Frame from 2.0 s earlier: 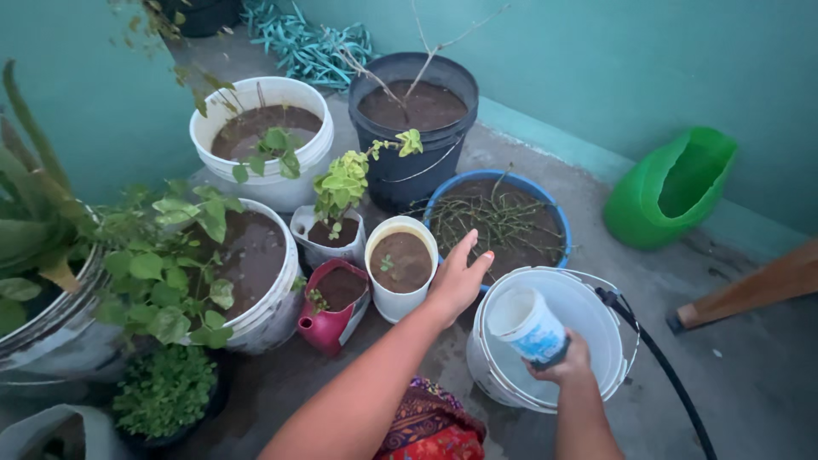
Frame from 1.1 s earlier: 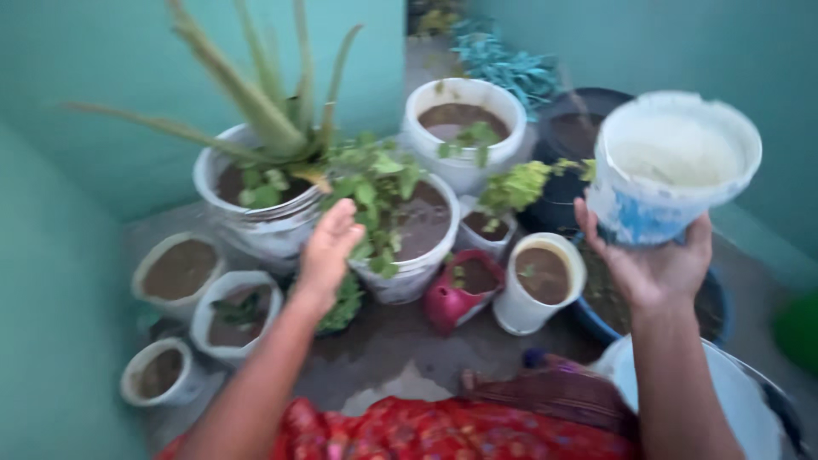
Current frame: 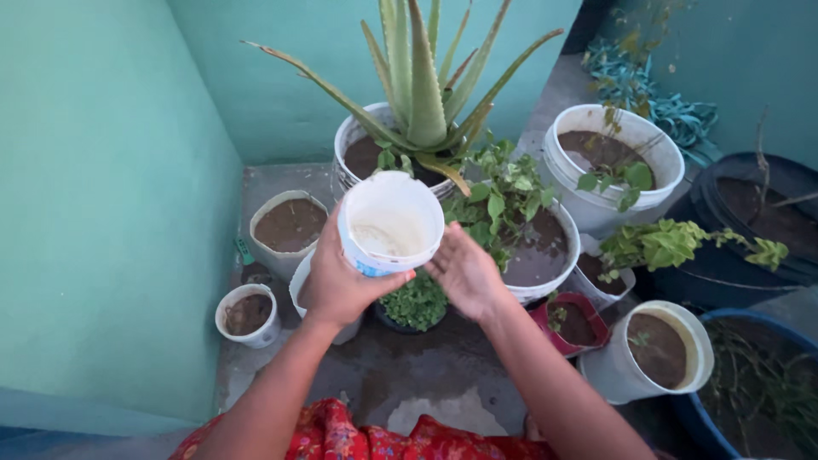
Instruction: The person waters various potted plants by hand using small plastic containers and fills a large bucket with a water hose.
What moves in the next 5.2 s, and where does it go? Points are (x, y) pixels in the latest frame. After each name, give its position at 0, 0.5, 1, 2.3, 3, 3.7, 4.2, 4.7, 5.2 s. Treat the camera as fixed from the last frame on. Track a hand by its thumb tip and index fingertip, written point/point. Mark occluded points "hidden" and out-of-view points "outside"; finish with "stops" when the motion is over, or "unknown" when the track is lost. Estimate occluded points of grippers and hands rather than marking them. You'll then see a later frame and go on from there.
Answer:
small white plastic tub with blue label: (390, 225) (398, 250) (404, 250) (414, 249) (430, 239) (531, 247) (649, 277) (629, 264) (612, 256)
left hand: (409, 273)/(352, 196) (406, 296)/(368, 212) (408, 295)/(382, 213) (417, 292)/(396, 211) (433, 285)/(413, 200) (526, 297)/(503, 204) (636, 332)/(632, 229) (614, 310)/(614, 220) (598, 298)/(603, 220)
right hand: (455, 223)/(425, 224) (459, 225)/(434, 228) (443, 237)/(426, 237) (452, 238)/(427, 236) (468, 234)/(443, 231) (603, 242)/(582, 241) (685, 275)/(641, 262) (663, 273)/(632, 259) (628, 302)/(605, 285)

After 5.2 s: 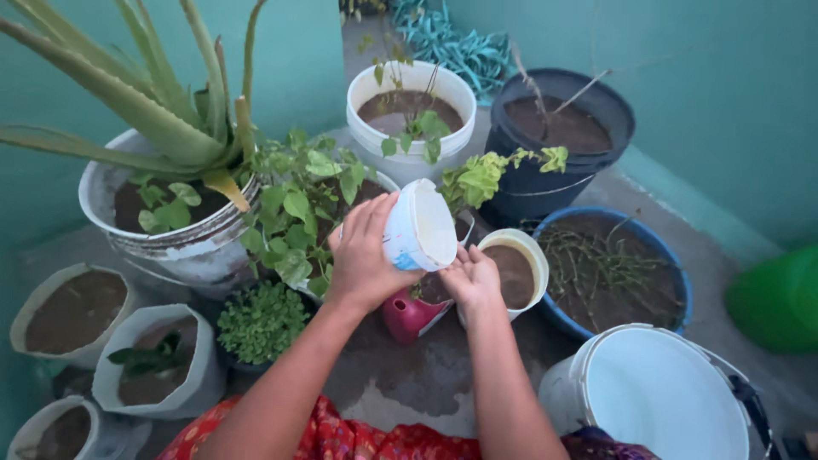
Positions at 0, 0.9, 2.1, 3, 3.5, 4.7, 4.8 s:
small white plastic tub with blue label: (417, 227) (404, 221) (415, 215) (415, 210) stops
left hand: (423, 272)/(392, 195) (420, 266)/(397, 190) (427, 258)/(413, 184) (427, 257)/(416, 180) (427, 256)/(417, 181) (428, 252)/(419, 177) (426, 249)/(419, 177)
right hand: (472, 246)/(449, 238) (444, 226)/(422, 221) (461, 225)/(442, 221) (460, 229)/(443, 226) stops

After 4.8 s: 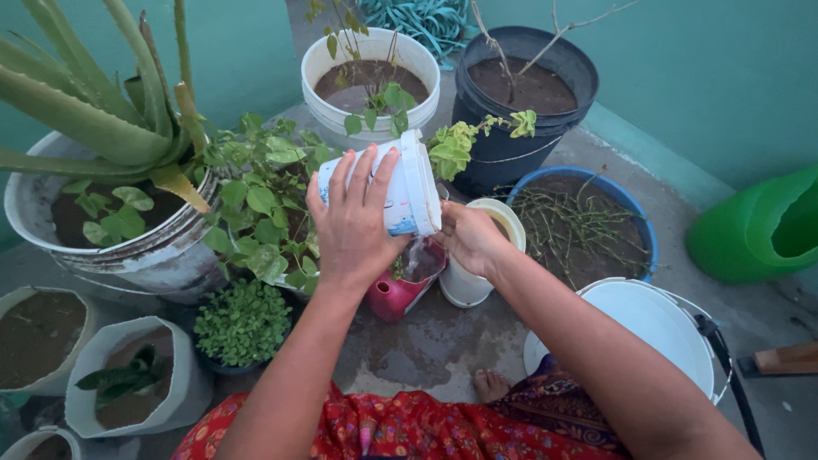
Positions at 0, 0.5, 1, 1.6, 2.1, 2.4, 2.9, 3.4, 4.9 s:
small white plastic tub with blue label: (387, 187) (386, 185) (394, 183) (470, 164) (497, 157) (506, 161) (517, 160) (522, 155) (516, 147)
left hand: (407, 230)/(393, 153) (407, 235)/(394, 153) (412, 232)/(402, 154) (485, 208)/(488, 130) (508, 197)/(519, 121) (517, 200)/(530, 126) (524, 197)/(543, 127) (526, 192)/(549, 124) (523, 186)/(547, 118)
right hand: (442, 203)/(424, 204) (446, 205)/(425, 202) (448, 206)/(430, 206) (485, 185)/(468, 181) (500, 187)/(483, 182) (503, 183)/(488, 180) (517, 186)/(499, 180) (511, 182)/(503, 178) (510, 182)/(498, 177)

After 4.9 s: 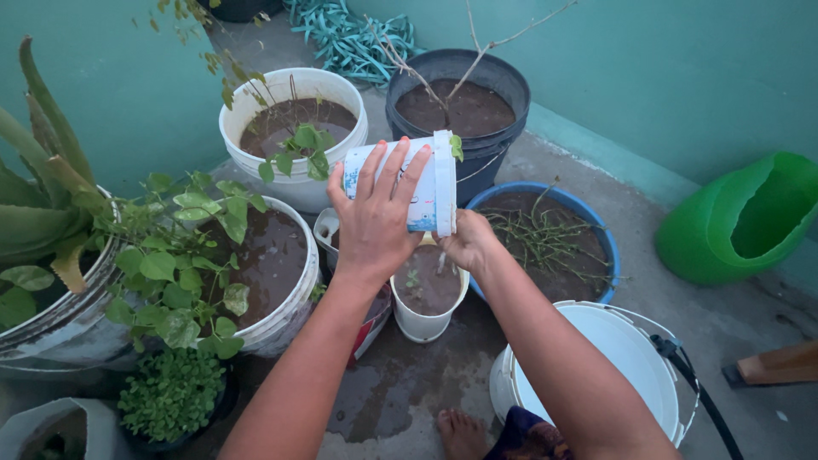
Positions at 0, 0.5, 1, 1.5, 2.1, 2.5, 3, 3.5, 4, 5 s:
small white plastic tub with blue label: (404, 184) (401, 183) (400, 182) (394, 176) (380, 172) (351, 170) (312, 176) (617, 242) (566, 399) (483, 241)
left hand: (425, 223)/(425, 151) (426, 222)/(422, 149) (420, 216)/(422, 150) (421, 216)/(416, 145) (402, 210)/(401, 142) (370, 204)/(373, 143) (342, 215)/(309, 144) (599, 267)/(568, 213) (571, 303)/(540, 254) (506, 318)/(439, 228)
right hand: (445, 208)/(433, 205) (448, 209)/(432, 203) (446, 211)/(429, 207) (444, 210)/(431, 207) (431, 215)/(417, 213) (405, 202)/(385, 194) (382, 206)/(364, 189) (601, 286)/(635, 222) (553, 421)/(585, 370) (471, 292)/(520, 219)

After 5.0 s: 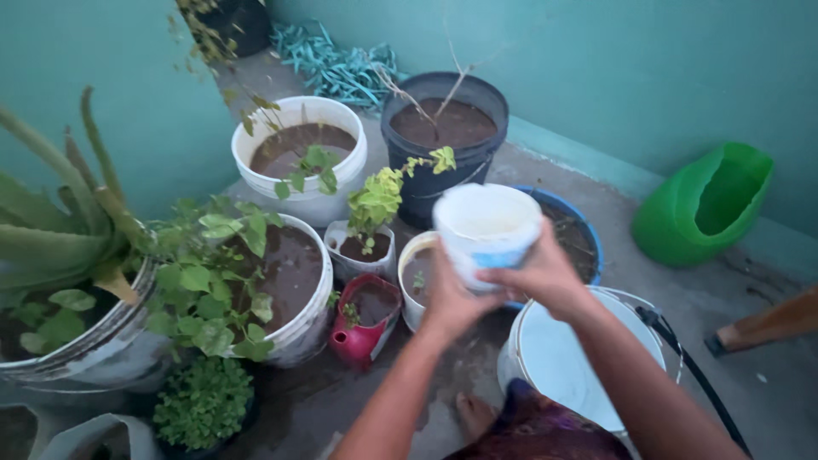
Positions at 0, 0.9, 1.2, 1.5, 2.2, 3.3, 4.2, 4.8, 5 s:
small white plastic tub with blue label: (487, 234) (336, 187) (335, 189) (335, 189) (355, 172) (495, 96) (497, 120) stops
left hand: (512, 297)/(448, 227) (345, 230)/(305, 157) (341, 227)/(308, 157) (343, 226)/(310, 157) (369, 215)/(311, 149) (363, 242)/(349, 211) (355, 267)/(348, 239) stops
right hand: (482, 276)/(516, 214) (385, 175)/(365, 176) (374, 177)/(361, 179) (374, 180)/(363, 179) (388, 176)/(369, 172) (523, 114)/(521, 114) (520, 126)/(528, 131) stops

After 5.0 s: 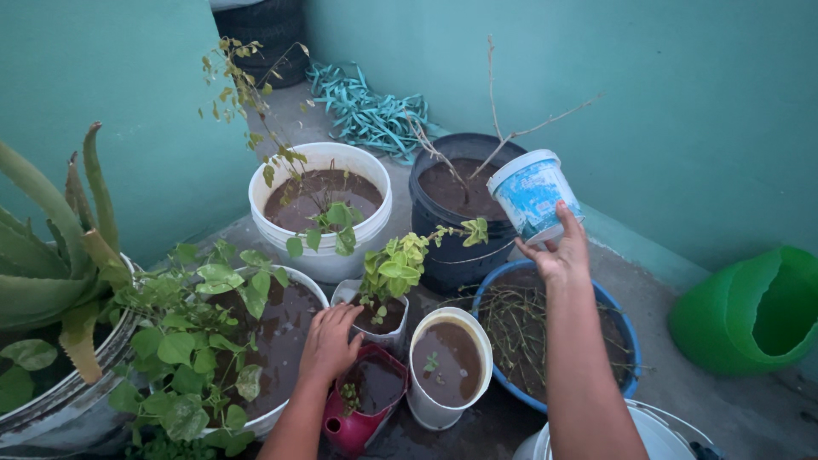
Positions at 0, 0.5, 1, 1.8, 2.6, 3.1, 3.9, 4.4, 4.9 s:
left hand: (361, 336)/(359, 306) (361, 334)/(359, 304) (363, 335)/(362, 304) (415, 278)/(413, 256) (407, 297)/(407, 276) (403, 300)/(402, 278) (399, 305)/(398, 282) (395, 308)/(395, 286) (395, 309)/(393, 287)
right hand: (559, 204)/(564, 209) (560, 200)/(565, 205) (561, 199)/(566, 203) (559, 195)/(566, 194) (558, 196)/(566, 202) (555, 200)/(563, 205) (544, 205)/(568, 210) stops

